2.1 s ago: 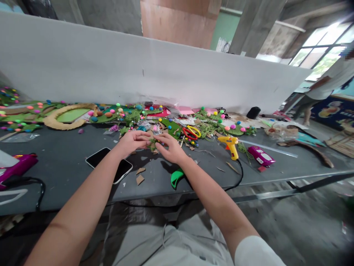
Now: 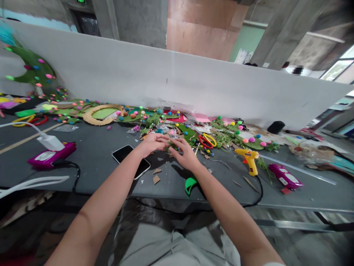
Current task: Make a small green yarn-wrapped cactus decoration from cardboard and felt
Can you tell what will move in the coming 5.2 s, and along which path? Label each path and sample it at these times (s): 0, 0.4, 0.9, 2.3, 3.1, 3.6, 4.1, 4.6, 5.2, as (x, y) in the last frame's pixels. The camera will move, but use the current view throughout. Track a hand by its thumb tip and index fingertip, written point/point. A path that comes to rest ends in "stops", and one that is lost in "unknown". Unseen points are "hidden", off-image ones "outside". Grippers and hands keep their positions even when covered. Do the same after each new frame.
left hand: (172, 145)/(170, 140) (170, 144)/(169, 140) (169, 144)/(169, 138) (173, 147)/(173, 143) (174, 151)/(169, 152) stops
right hand: (170, 150)/(168, 141) (168, 153)/(166, 142) (172, 147)/(171, 138) (174, 146)/(174, 145) (178, 144)/(177, 148) (179, 144)/(178, 148) (176, 144)/(176, 147) stops

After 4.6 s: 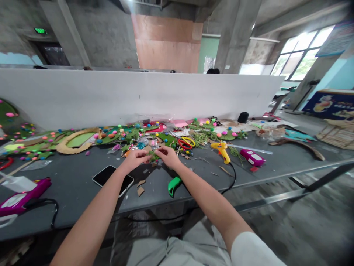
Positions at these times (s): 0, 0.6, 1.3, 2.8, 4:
left hand: (153, 158)/(150, 160) (153, 159)/(150, 160) (153, 160)/(151, 159) (152, 156)/(150, 158) (151, 155)/(150, 152)
right hand: (155, 152)/(155, 154) (155, 154)/(156, 156) (153, 156)/(155, 158) (155, 154)/(158, 157) (170, 160)/(174, 161)

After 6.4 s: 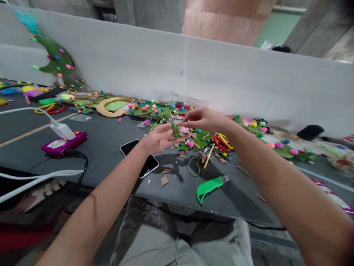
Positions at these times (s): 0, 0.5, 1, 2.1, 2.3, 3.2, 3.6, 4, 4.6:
small green yarn-wrapped cardboard cutout: (176, 131) (176, 127) (182, 135) (177, 137) (178, 138) (183, 142) stops
left hand: (174, 132)/(179, 126) (174, 129)/(172, 128) (179, 135)/(177, 133) (175, 134)/(174, 131) (176, 135)/(175, 132) (182, 141)/(182, 136) stops
right hand: (183, 125)/(185, 126) (209, 126)/(214, 130) (182, 140)/(178, 137) (184, 146)/(182, 146) (183, 146)/(182, 146) (186, 141)/(185, 141) (186, 143)/(185, 143) (185, 144)/(184, 143) (182, 142)/(181, 145)

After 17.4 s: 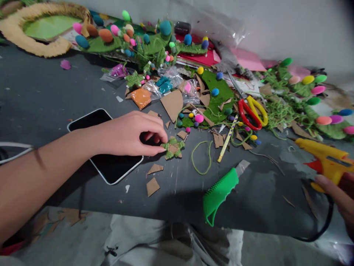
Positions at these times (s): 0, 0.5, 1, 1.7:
left hand: (165, 148)/(162, 147) (166, 150)/(163, 147) (165, 151)/(166, 147) (203, 158)/(202, 147)

